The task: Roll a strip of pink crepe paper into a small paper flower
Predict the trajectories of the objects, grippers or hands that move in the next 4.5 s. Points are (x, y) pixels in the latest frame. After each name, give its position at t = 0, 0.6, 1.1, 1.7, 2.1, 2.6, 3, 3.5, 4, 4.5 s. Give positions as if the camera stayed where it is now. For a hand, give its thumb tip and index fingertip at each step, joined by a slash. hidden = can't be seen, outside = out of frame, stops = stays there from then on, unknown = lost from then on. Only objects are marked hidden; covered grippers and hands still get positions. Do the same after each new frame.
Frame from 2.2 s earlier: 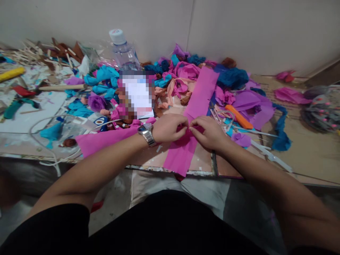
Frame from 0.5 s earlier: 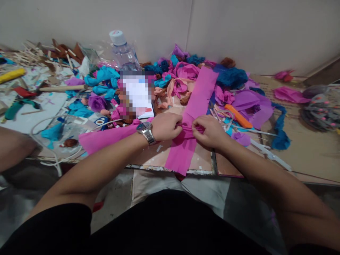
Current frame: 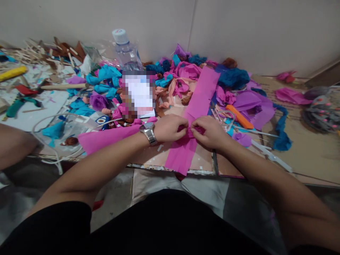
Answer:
pink crepe paper strip: (126, 132) (126, 130) (126, 129) (127, 130) (150, 144) stops
left hand: (186, 130)/(185, 131) (180, 127)/(179, 128) (181, 126)/(178, 128) (187, 130)/(183, 134) stops

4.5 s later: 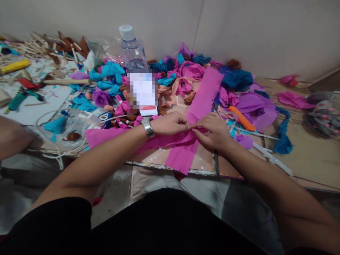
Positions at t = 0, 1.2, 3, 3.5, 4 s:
pink crepe paper strip: (152, 143) (154, 143) (138, 127) (139, 125) hidden
left hand: (190, 129)/(184, 134) (191, 127)/(186, 131) (190, 126)/(187, 128) (190, 126)/(188, 127) unknown

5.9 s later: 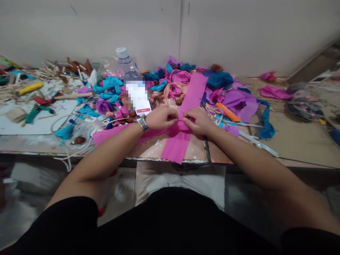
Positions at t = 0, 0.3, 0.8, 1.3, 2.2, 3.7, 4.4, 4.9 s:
left hand: (175, 120)/(176, 121) (173, 119)/(175, 120) (174, 123)/(176, 125) (175, 125)/(174, 127) (170, 131)/(169, 128) (178, 122)/(175, 125) (178, 120)/(175, 124) (178, 118)/(175, 123)

